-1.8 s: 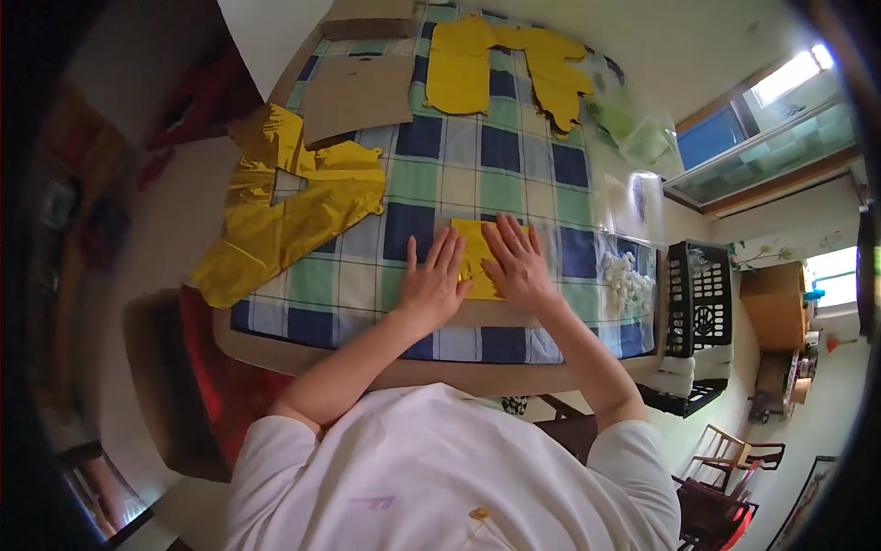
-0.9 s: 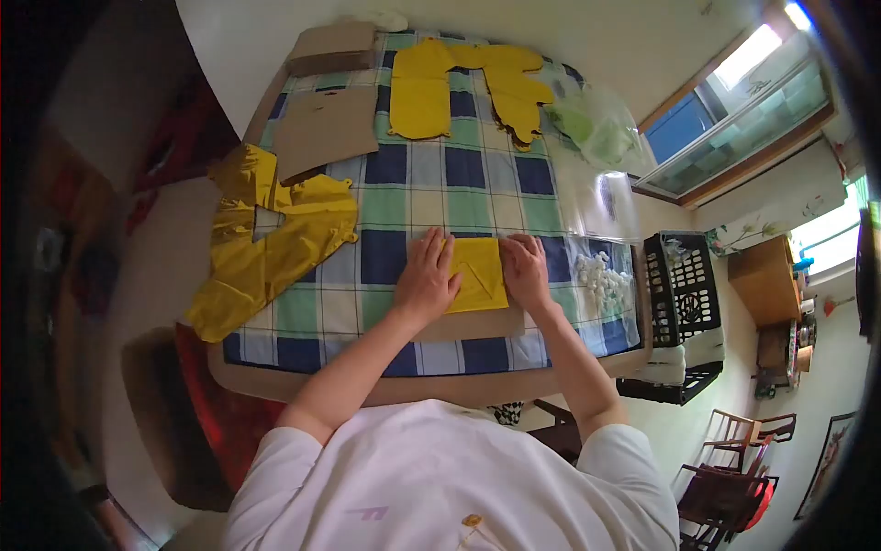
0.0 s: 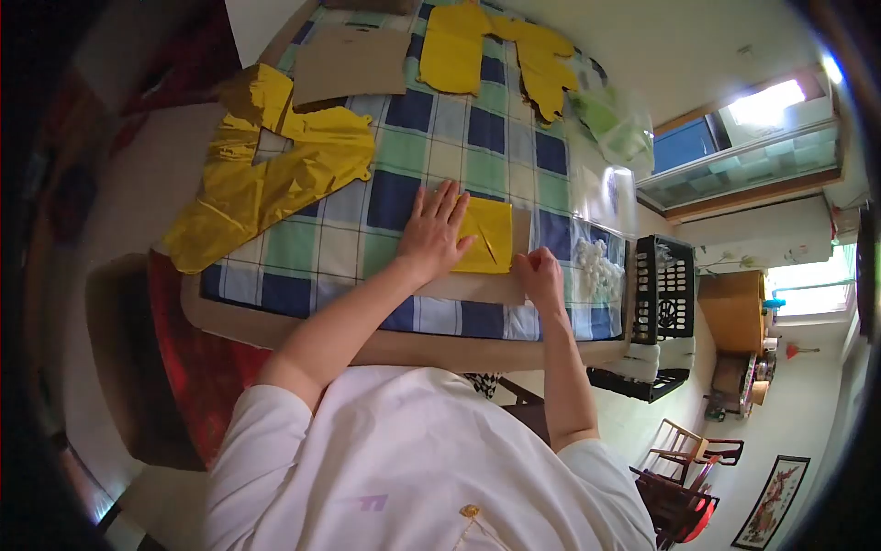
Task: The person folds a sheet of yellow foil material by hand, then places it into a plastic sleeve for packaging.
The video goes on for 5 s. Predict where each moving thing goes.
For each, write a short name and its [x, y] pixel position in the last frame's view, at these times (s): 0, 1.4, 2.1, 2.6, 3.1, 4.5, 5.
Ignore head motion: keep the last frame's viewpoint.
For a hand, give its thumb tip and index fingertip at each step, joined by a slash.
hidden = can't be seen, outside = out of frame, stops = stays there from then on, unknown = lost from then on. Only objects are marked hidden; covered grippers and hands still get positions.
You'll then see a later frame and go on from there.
folded yellow foil sheet: [478, 234] hidden [453, 236] [452, 238] [448, 237] [452, 231] [452, 229]
brown cardboard backing card: [479, 278] hidden [448, 237] [444, 237] [449, 234] stops
left hand: [471, 238]/[466, 193] [528, 198]/[536, 188] [418, 216]/[427, 193] [432, 202]/[420, 175] [439, 218]/[440, 186] [455, 278]/[461, 219] [432, 265]/[466, 222]
right hand: [521, 257]/[529, 260] [470, 240]/[468, 218] [476, 233]/[474, 206] [465, 226]/[466, 194] unknown

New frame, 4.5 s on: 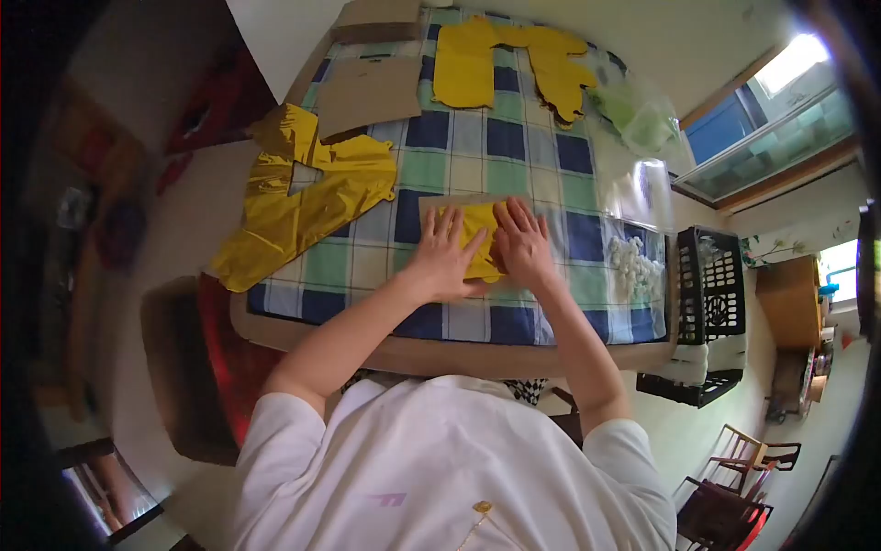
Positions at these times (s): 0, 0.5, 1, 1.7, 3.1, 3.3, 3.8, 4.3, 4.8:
folded yellow foil sheet: [476, 241] [476, 239] [477, 240] [487, 223] stops
left hand: [482, 287]/[483, 228] [460, 275]/[489, 231] [461, 250]/[484, 228] [469, 210]/[470, 204] [467, 215]/[469, 203] [467, 216]/[467, 209] [466, 214]/[470, 203] [465, 217]/[466, 213] [468, 214]/[467, 211]

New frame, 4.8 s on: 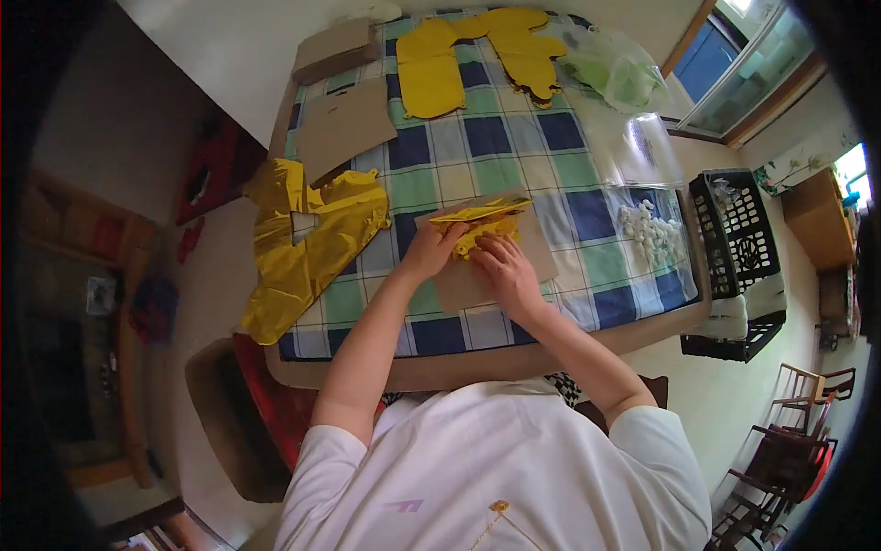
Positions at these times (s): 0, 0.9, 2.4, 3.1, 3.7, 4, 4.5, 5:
folded yellow foil sheet: [482, 225] [489, 221] [496, 237] [495, 239] [496, 238] [498, 234] [495, 230] [484, 241]
left hand: [464, 223]/[464, 219] [460, 241]/[475, 215] [468, 244]/[475, 216] stops
right hand: [479, 269]/[476, 253] [470, 248]/[470, 233] [622, 215]/[625, 212] [467, 310]/[453, 293] [483, 300]/[476, 276] [481, 276]/[478, 255] [478, 275]/[475, 250] [497, 246]/[488, 223]

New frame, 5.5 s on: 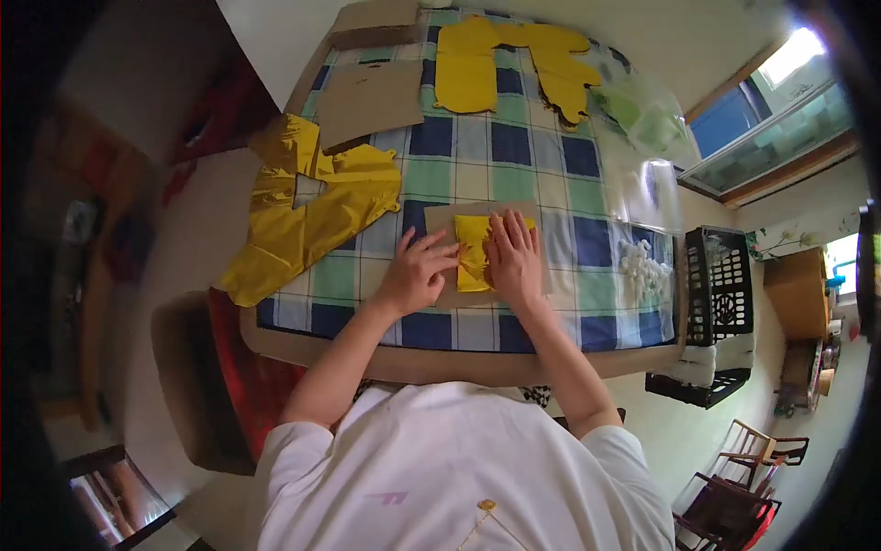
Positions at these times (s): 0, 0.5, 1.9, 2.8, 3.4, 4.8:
folded yellow foil sheet: [486, 253] [492, 256] [494, 259] [494, 259] [492, 259] [585, 273]
brown cardboard backing card: [485, 256] [485, 256] [485, 256] [485, 256] [480, 266] [577, 274]
clear plastic sleeve with printed text: hidden hidden [648, 196] [641, 190] [480, 167] [479, 179]
left hand: [433, 274]/[456, 262] [497, 268]/[478, 220] [481, 252]/[464, 209] [430, 242]/[433, 219] [438, 249]/[443, 242] [468, 207]/[469, 206]
right hand: [491, 244]/[496, 215] [502, 255]/[511, 221] [626, 197]/[635, 189] [666, 177]/[667, 180] [503, 168]/[506, 165] [622, 275]/[623, 263]

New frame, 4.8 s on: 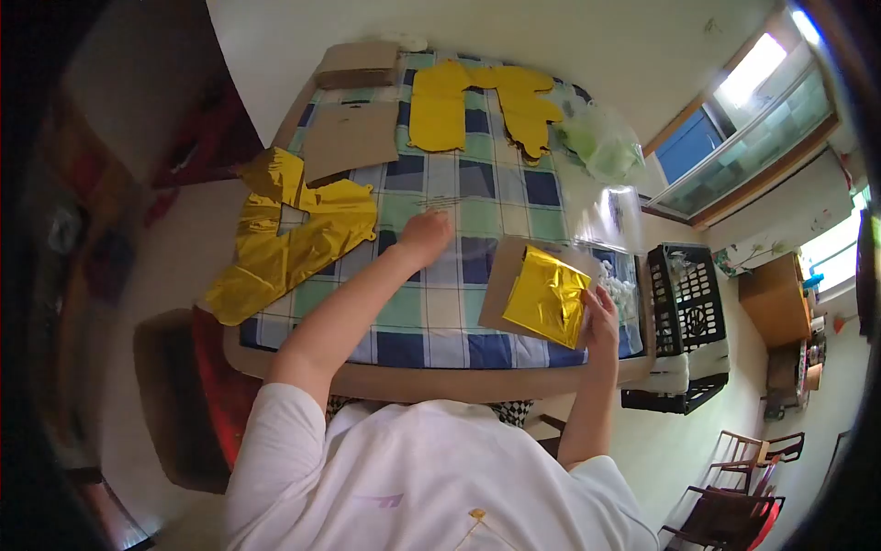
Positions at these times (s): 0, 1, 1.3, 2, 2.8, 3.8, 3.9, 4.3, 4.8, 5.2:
folded yellow foil sheet: [549, 295] [459, 313] [457, 313] [446, 325] [448, 383] [452, 272] stops
brown cardboard backing card: [540, 292] [455, 310] [453, 310] [444, 333] [447, 377] [447, 276] stops
clear plastic sleeve with printed text: [447, 211] [447, 227] [447, 227] [445, 259] [447, 315] [449, 289] [449, 289] [450, 284] [450, 279] [456, 271]
left hand: [438, 236]/[438, 236] [466, 254]/[462, 252] [466, 257]/[463, 254] [396, 275]/[396, 269] [394, 338]/[396, 344] [419, 340]/[417, 308] [452, 364]/[459, 338] [457, 369]/[462, 346] [447, 367]/[453, 350] [451, 358]/[462, 339]
right hand: [584, 292]/[584, 281] [500, 294]/[510, 279] [507, 294]/[509, 280] [499, 289]/[498, 290] [506, 356]/[506, 360] [506, 333]/[520, 316] [489, 334]/[499, 317] [484, 324]/[488, 310] [452, 325]/[453, 313] [644, 313]/[646, 312]

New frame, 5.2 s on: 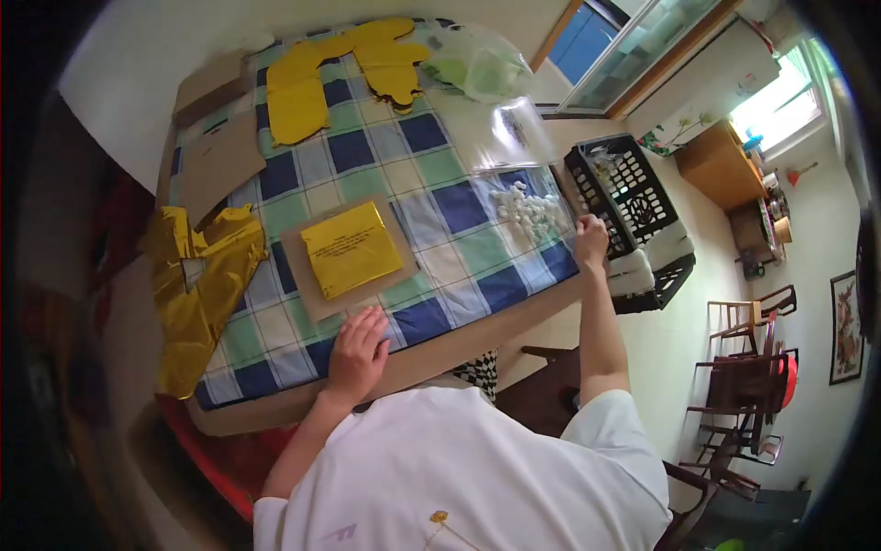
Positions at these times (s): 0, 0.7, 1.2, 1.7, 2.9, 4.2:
clear plastic sleeve with printed text: [351, 256] [342, 257] [340, 259] [339, 259] [340, 263] [333, 264]
left hand: [384, 343]/[386, 322] [372, 325]/[370, 305] [375, 330]/[378, 314] [374, 331]/[377, 314] [413, 296]/[407, 291] [404, 297]/[397, 294]
right hand: [578, 221]/[581, 220] [561, 224]/[566, 222] [443, 293]/[444, 289] [424, 285]/[424, 272] [419, 278]/[417, 283] [409, 272]/[410, 281]

